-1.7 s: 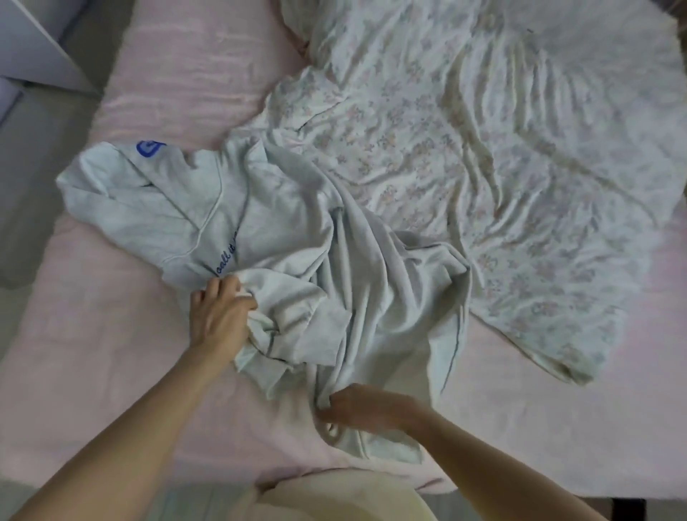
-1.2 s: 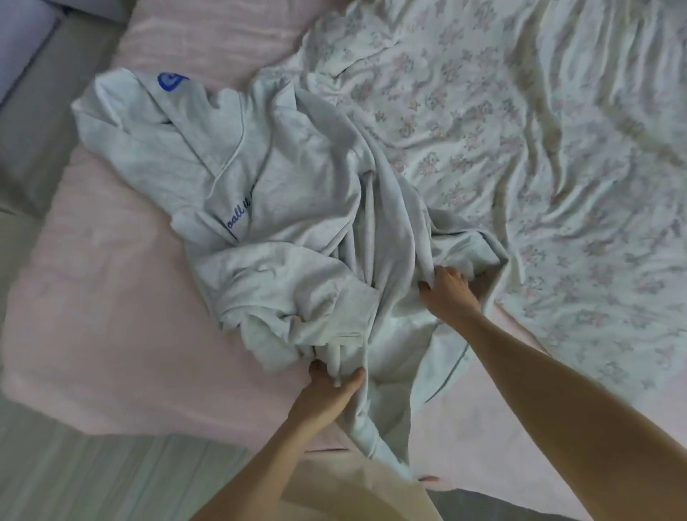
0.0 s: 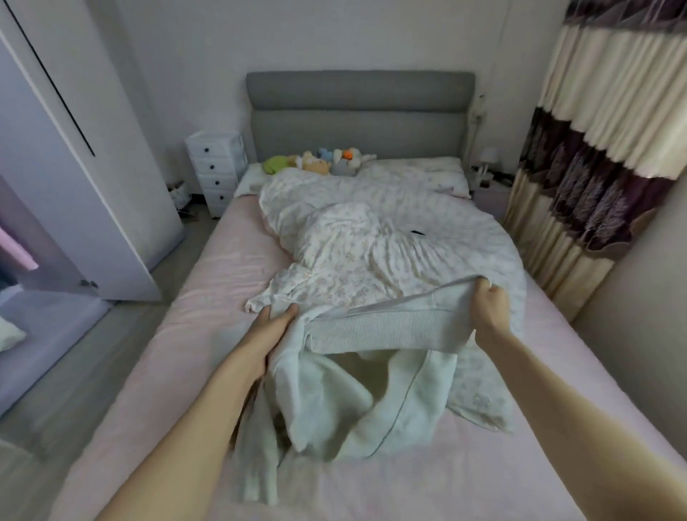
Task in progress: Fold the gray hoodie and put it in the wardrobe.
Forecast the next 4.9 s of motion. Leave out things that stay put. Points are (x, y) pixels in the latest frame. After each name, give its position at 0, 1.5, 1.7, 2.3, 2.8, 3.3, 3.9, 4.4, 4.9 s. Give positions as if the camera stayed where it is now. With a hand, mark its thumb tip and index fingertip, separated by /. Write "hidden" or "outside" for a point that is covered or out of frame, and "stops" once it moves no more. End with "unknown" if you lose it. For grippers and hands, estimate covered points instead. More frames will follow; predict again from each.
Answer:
gray hoodie: (360, 354) (440, 311) (444, 330) (427, 345) (431, 346) (442, 343) (441, 344) (440, 363) (430, 358)
left hand: (295, 305)/(291, 309) (360, 312)/(368, 303) (363, 366)/(373, 356) (343, 447)/(323, 453) (356, 438)/(350, 430) (372, 443)/(364, 442) (345, 439)/(342, 451) (354, 475)/(336, 466) (365, 370)/(352, 365)
right hand: (485, 283)/(469, 298) (566, 344)/(573, 354) (568, 402)/(578, 408) (522, 490)/(513, 444) (570, 482)/(531, 445) (589, 498)/(574, 471) (599, 458)/(599, 464) (565, 494)/(582, 486) (483, 365)/(495, 359)

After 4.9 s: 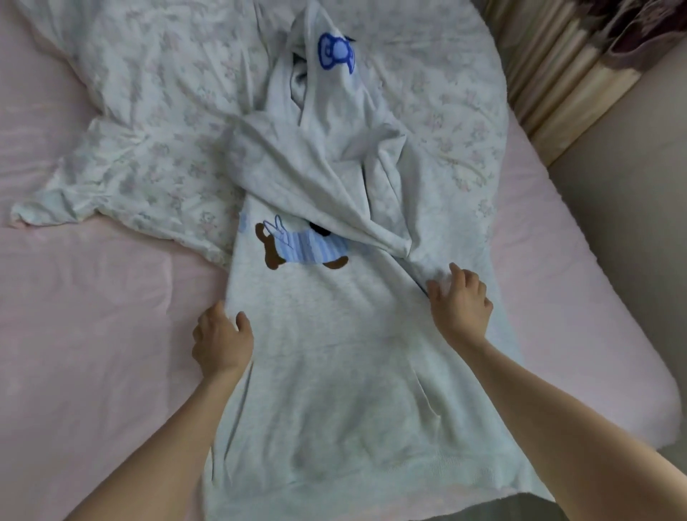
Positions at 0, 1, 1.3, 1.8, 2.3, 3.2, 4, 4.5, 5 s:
gray hoodie: (349, 279) (365, 254) (372, 252) (383, 247) (424, 228) (408, 236) (416, 240) (405, 245) (387, 266)
left hand: (238, 314)/(219, 304) (291, 225)/(258, 204) (270, 209)/(250, 197) (408, 168)/(399, 150) (494, 119)/(488, 124) (463, 244)/(453, 244) (487, 132)/(483, 133) (474, 165)/(451, 128) (463, 326)/(466, 293)
right hand: (433, 281)/(452, 266) (409, 239)/(404, 192) (488, 210)/(478, 181) (507, 188)/(498, 186) (548, 172)/(541, 178) (523, 238)/(526, 227) (520, 231)/(522, 231) (498, 295)/(509, 291) (550, 327)/(544, 326)

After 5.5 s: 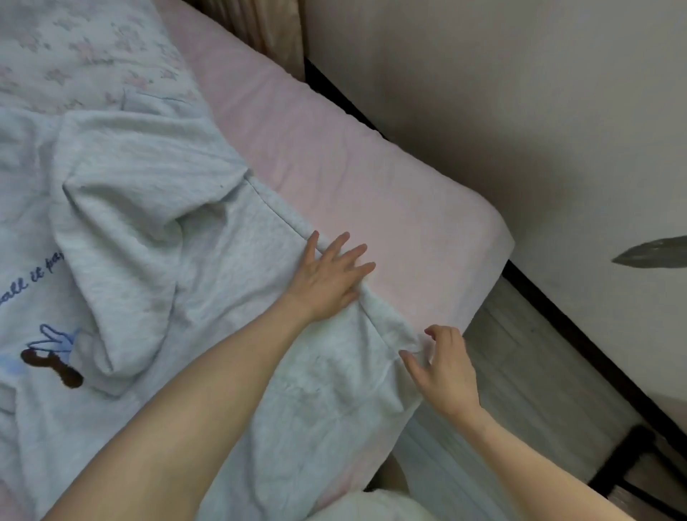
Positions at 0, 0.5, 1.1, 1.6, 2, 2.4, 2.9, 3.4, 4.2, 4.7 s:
gray hoodie: (150, 317) (180, 298) (168, 323) (155, 321) (163, 313) (169, 319) (157, 331) (171, 341) (191, 340) (183, 344)
left hand: (358, 285)/(372, 257) (375, 291)/(371, 291) (347, 321)/(348, 282) (273, 419)/(272, 367) (214, 485)/(170, 452) (232, 514)/(186, 495) outside outside/(213, 486) outside outside
right hand: (401, 352)/(425, 333) (411, 371)/(424, 388) (446, 357)/(453, 343) (345, 359)/(350, 331) (262, 431)/(224, 416) (306, 473)/(268, 436) (327, 387)/(337, 398) (320, 406)/(288, 373) (370, 440)/(336, 424) (385, 469)/(363, 449)

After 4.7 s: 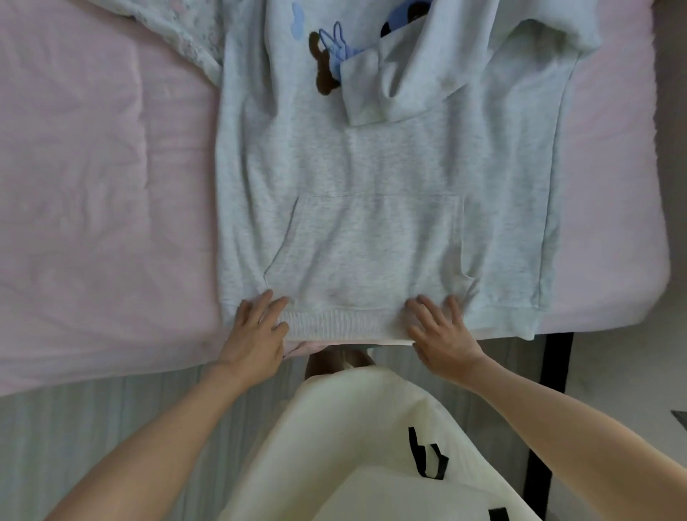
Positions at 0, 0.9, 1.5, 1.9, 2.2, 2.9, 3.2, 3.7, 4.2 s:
gray hoodie: (392, 129) (404, 78) (409, 58) (401, 57) (400, 62) (406, 34) (396, 53) outside (377, 0)
left hand: (275, 348)/(275, 339) (391, 107)/(395, 18) outside outside (282, 44)/(277, 22) outside outside outside (278, 10)/outside
right hand: (418, 346)/(410, 323) (471, 37)/outside (514, 47)/(512, 25) (459, 17)/outside (416, 15)/outside (332, 27)/(323, 39) outside/(323, 10) outside outside

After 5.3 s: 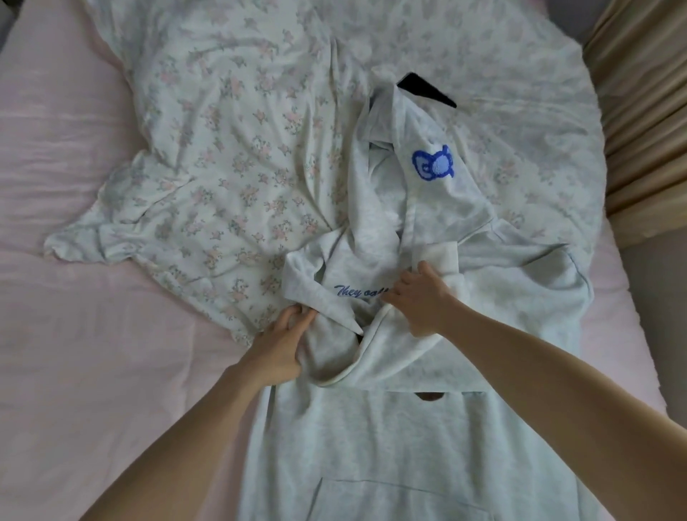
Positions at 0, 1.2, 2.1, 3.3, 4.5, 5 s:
gray hoodie: (424, 365) (407, 360) (424, 346) (428, 344) (420, 339) (421, 354)
left hand: (293, 359)/(317, 298) (272, 290)/(279, 268) (316, 273)/(288, 257) (297, 261)/(297, 246) (302, 242)/(288, 226) (346, 373)/(316, 338)
right hand: (405, 313)/(382, 288) (409, 299)/(424, 271) (546, 283)/(562, 273) (387, 384)/(371, 346) (484, 294)/(485, 265) (444, 367)/(438, 331)

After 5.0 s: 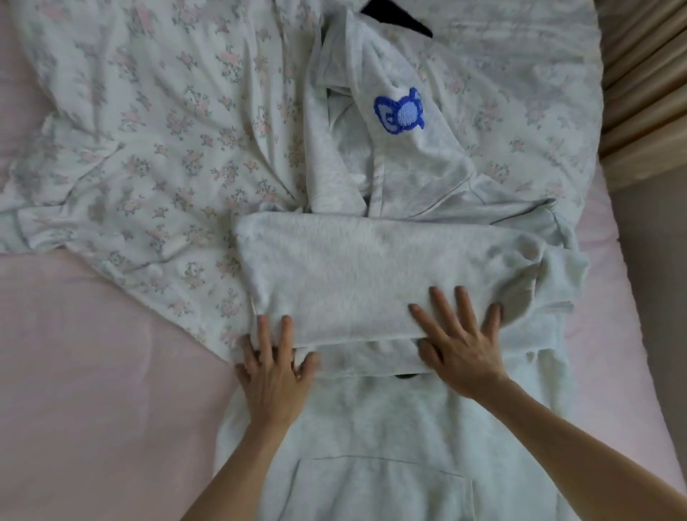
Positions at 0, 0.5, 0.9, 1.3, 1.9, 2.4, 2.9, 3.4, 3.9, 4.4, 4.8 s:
gray hoodie: (397, 328) (396, 338) (393, 352) (394, 347) (395, 347) (401, 350) (427, 368) (427, 368) (387, 217) (421, 237) (435, 289)
left hand: (317, 354)/(285, 317) (242, 397)/(225, 404) (335, 463)/(335, 415) (337, 507)/(331, 454) (446, 519)/(472, 474) outside/(509, 508) (412, 309)/(418, 277) (321, 124)/(303, 100) (343, 76)/(324, 65) (392, 81)/(366, 84) (352, 144)/(351, 95)
right hand: (421, 339)/(415, 301) (388, 421)/(370, 381) (430, 465)/(419, 423) outside/(459, 484) (557, 508)/(577, 487) outside (522, 341)/(519, 304) (385, 120)/(401, 76) (412, 69)/(406, 69) (421, 80)/(453, 69) (523, 118)/(529, 74)

